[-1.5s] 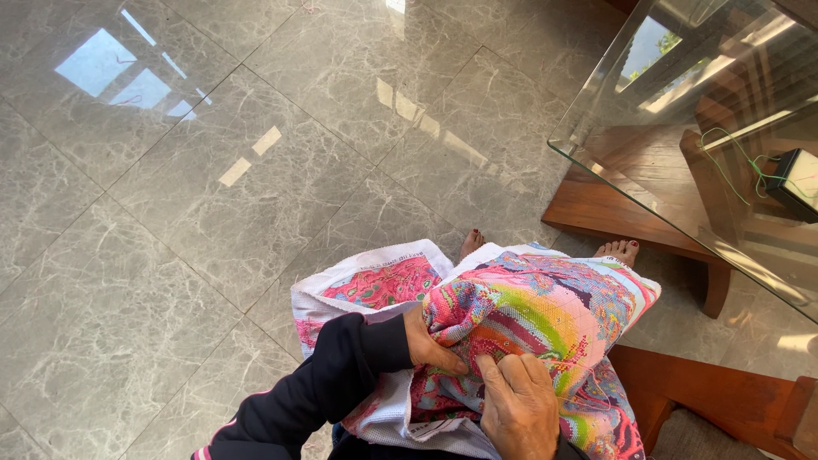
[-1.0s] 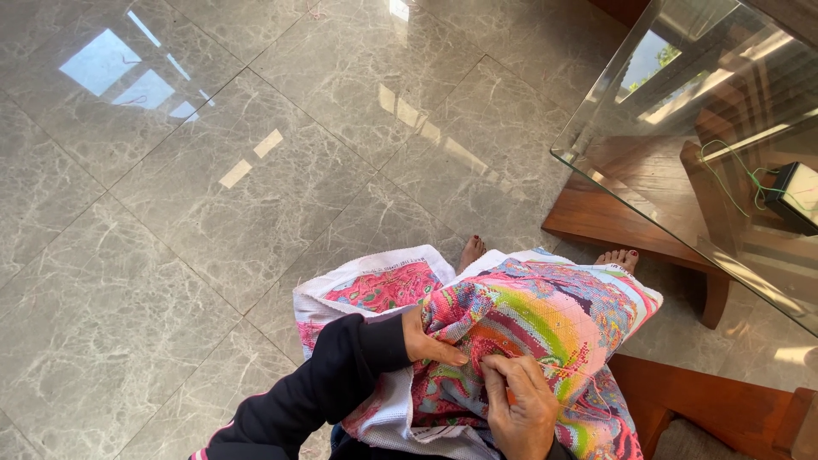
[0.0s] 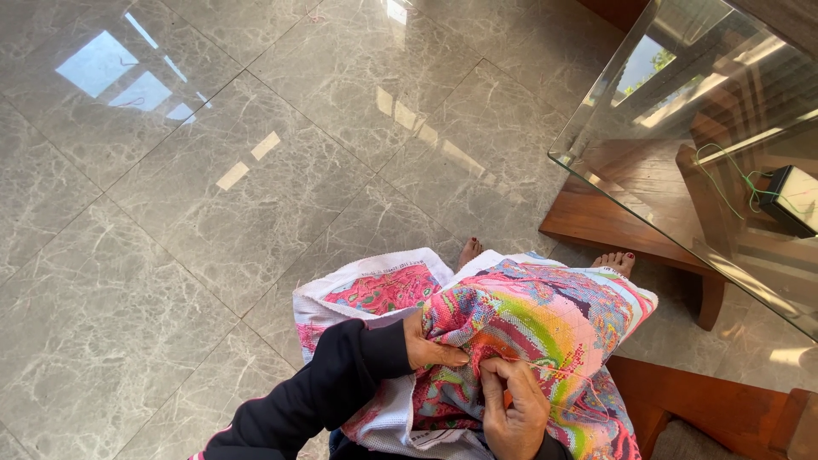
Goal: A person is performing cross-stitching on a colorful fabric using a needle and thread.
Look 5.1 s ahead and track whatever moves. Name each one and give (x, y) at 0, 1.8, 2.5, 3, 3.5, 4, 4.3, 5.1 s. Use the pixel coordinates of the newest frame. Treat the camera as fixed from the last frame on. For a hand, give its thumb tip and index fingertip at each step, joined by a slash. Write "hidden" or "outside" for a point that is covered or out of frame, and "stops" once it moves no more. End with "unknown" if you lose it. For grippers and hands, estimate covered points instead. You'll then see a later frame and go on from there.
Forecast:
needle with pink thread: (479, 363) (480, 334) (495, 354) (504, 366) (480, 359) stops
left hand: (467, 361)/(470, 345) (477, 379)/(458, 245) (469, 381)/(493, 327) (464, 365)/(484, 333) (466, 364)/(479, 338) (469, 365)/(487, 333) (472, 366)/(490, 337) (474, 364)/(491, 327)
right hand: (485, 369)/(485, 366) (501, 329)/(500, 341) unknown

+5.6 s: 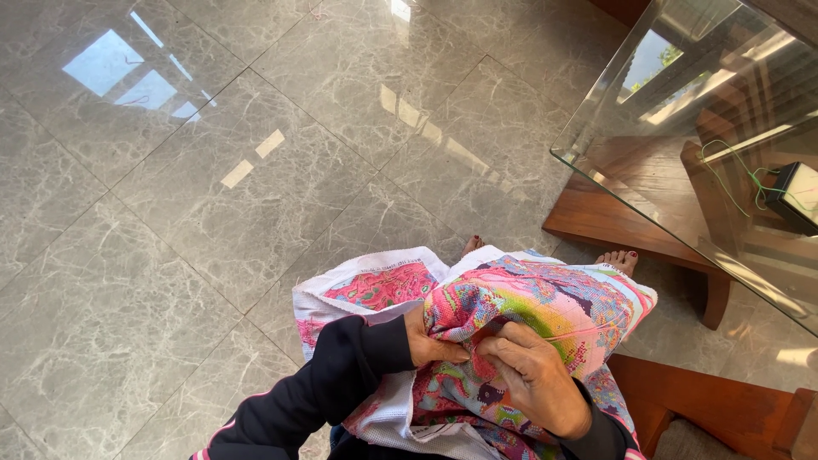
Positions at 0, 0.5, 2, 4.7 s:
colorful cross-stitch fabric: (491, 323) (490, 321) (494, 323) (506, 356)
right hand: (486, 353)/(478, 354) (491, 352)/(480, 356) (495, 350)/(482, 356) outside

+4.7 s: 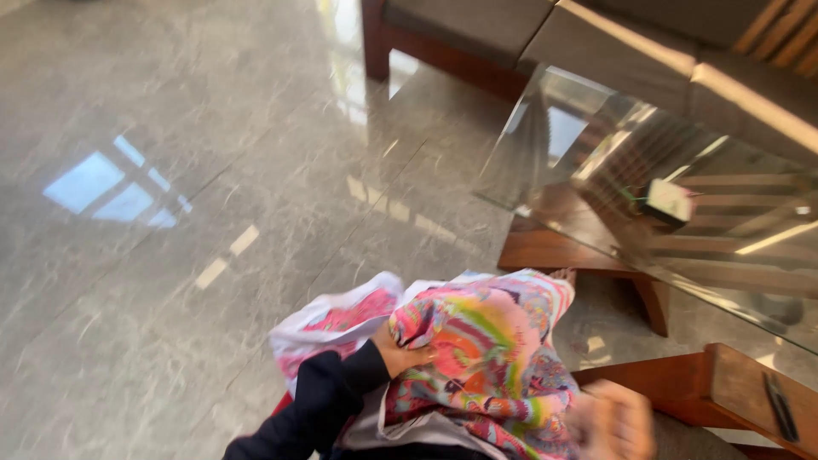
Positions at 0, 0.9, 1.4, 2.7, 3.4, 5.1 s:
colorful cross-stitch fabric: (454, 345) (442, 327) (441, 325) (444, 325) (442, 325) (439, 322)
needle with pink thread: hidden (441, 359) (438, 360) (436, 359) (443, 357) (581, 317)
right hand: (602, 396)/(596, 394) (445, 363)/(440, 357) (447, 364)/(438, 357) (441, 361)/(438, 361) (448, 365)/(447, 354) (666, 290)/(651, 297)

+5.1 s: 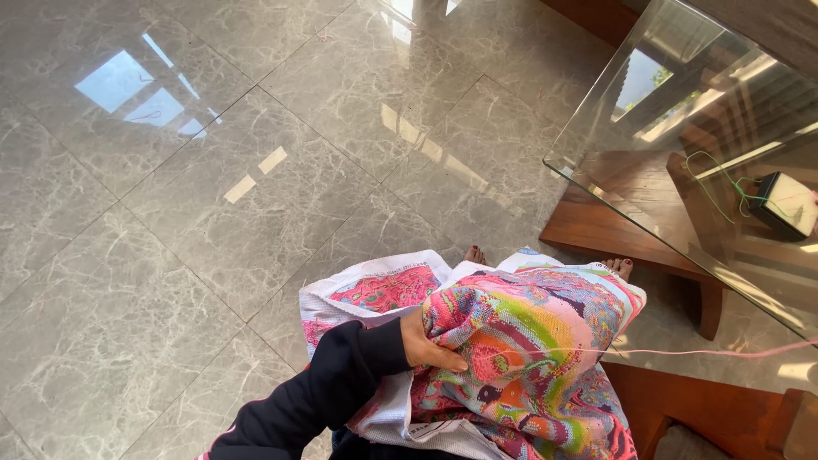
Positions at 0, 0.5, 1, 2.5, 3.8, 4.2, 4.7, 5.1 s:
needle with pink thread: (665, 353) (483, 364) (482, 364) (486, 357) hidden (486, 382) stops
left hand: (472, 376)/(495, 323) (471, 365)/(483, 341) (474, 365)/(492, 329) (481, 363)/(491, 329) (478, 385)/(498, 334) (481, 388)/(496, 350) (480, 387)/(495, 346) (485, 383)/(492, 338)
right hand: (803, 354)/(775, 355) (495, 376)/(490, 359) (493, 374)/(487, 358) (490, 364)/(491, 355) outside (488, 394)/(491, 379) (493, 391)/(490, 380) (490, 389)/(485, 376)

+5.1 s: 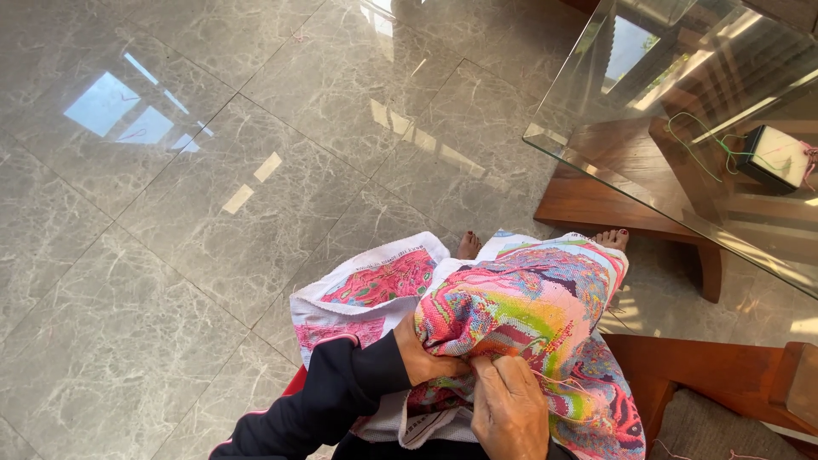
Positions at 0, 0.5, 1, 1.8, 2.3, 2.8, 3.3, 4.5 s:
needle with pink thread: (472, 359) (474, 368) (476, 366) (480, 369) (466, 364) (674, 228) hidden (477, 344)
left hand: (474, 362)/(479, 318) (468, 362)/(474, 335) (454, 367)/(462, 357) (474, 374)/(488, 328) (484, 376)/(495, 337) (460, 356)/(478, 315) (458, 355)/(478, 308) (466, 348)/(482, 300)
right hand: (480, 368)/(474, 355) (477, 374)/(478, 367) (479, 375)/(481, 365) (486, 374)/(486, 367) (471, 364)/(473, 355) (775, 202)/(720, 243) unknown

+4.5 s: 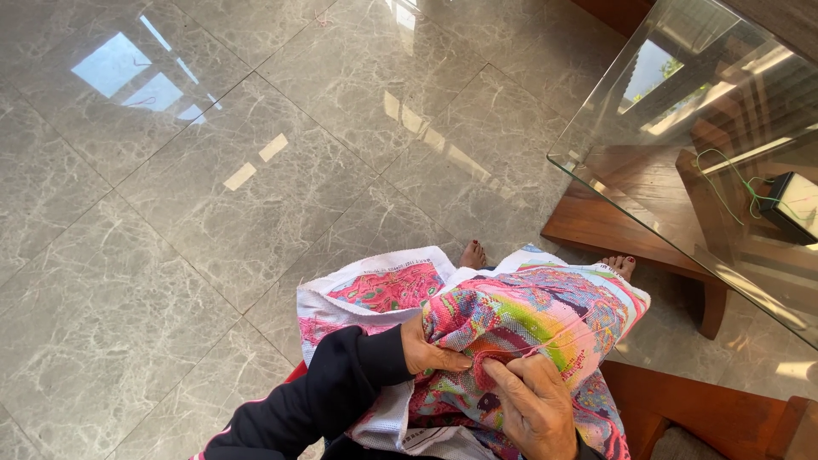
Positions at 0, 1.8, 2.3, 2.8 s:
colorful cross-stitch fabric: (492, 331) (493, 339) (492, 346) (497, 350)
needle with pink thread: (483, 362) (461, 371) hidden hidden
left hand: (473, 366)/(493, 317) (470, 396)/(495, 350) stops
right hand: (495, 375)/(488, 356) (466, 393)/(464, 382) unknown

